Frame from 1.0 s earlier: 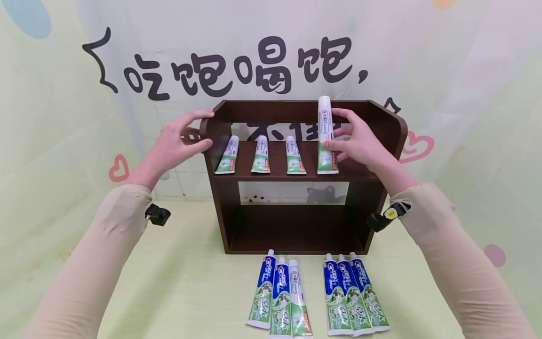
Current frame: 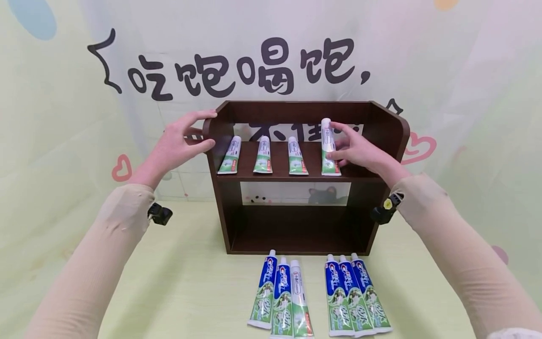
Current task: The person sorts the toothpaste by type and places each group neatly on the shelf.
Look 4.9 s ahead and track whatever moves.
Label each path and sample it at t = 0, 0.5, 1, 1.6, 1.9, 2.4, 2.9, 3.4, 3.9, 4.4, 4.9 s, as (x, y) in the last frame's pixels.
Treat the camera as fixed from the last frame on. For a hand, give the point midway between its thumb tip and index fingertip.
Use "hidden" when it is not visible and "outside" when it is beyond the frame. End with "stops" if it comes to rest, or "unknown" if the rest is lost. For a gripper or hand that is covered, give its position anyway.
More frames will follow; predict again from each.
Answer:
right hand: (318, 139) (315, 147) (315, 149) (315, 150) (314, 151) (314, 152) (316, 153) (316, 151) (317, 142) (318, 151) (311, 174)

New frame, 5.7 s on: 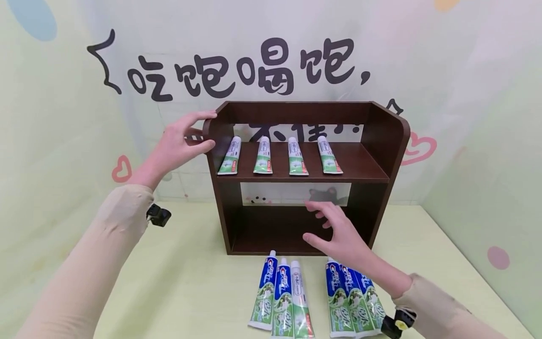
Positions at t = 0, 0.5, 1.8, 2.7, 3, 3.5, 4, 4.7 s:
white and green toothpaste tube: (300, 299) (300, 299) (300, 299) (302, 299) (307, 295) (304, 295) (303, 292) (308, 281)
right hand: (295, 219) (288, 240) (286, 266) (285, 277) (289, 273) (286, 281) (288, 276) (301, 277)

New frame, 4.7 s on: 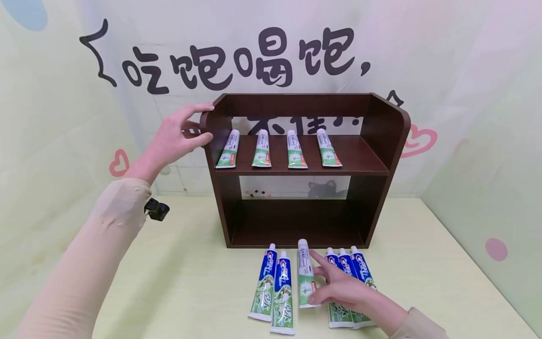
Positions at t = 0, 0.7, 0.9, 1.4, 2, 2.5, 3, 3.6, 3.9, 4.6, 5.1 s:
white and green toothpaste tube: (307, 275) (322, 257) (326, 250) (345, 215) (363, 173) (364, 169) (367, 167) (371, 165) (368, 161) (368, 158) (366, 155)
right hand: (300, 271) (316, 257) (321, 251) (341, 220) (357, 178) (359, 174) (361, 173) (364, 173) (365, 172) (365, 170) (362, 166)

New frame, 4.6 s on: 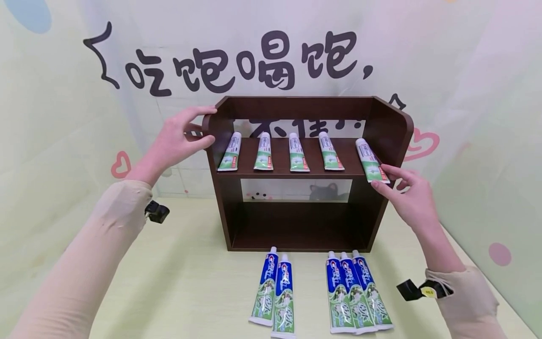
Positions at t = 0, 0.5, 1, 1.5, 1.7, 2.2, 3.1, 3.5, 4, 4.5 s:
right hand: (368, 173) (364, 169) (365, 168) (366, 167) (365, 167) (367, 166) (366, 174) (364, 201) (355, 231) (353, 246)

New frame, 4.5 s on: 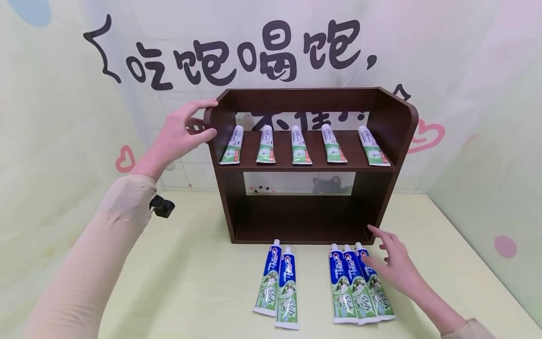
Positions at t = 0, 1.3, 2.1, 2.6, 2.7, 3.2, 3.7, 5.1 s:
blue and green Crest toothpaste tube: (373, 282) (373, 282) (374, 284) (375, 285) (376, 283) (360, 266) (330, 250) (283, 222)
right hand: (356, 240) (354, 267) (354, 266) (355, 265) (356, 262) (345, 246) (318, 232) (276, 214)

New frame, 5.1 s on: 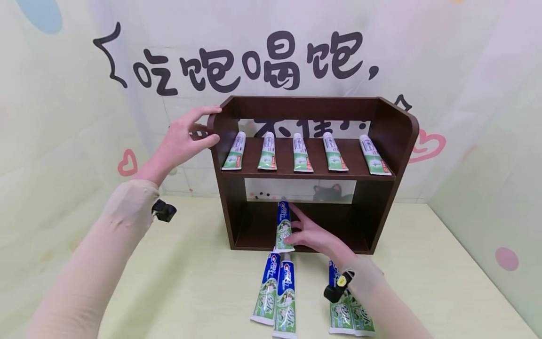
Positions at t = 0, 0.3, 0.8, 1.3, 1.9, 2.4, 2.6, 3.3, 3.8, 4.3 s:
blue and green Crest toothpaste tube: (284, 228) (277, 221) (269, 220) (257, 219) (252, 220) (250, 222) (249, 223) stops
right hand: (277, 219) (273, 214) (263, 215) (252, 214) (245, 215) (243, 218) (242, 219) (240, 222) stops

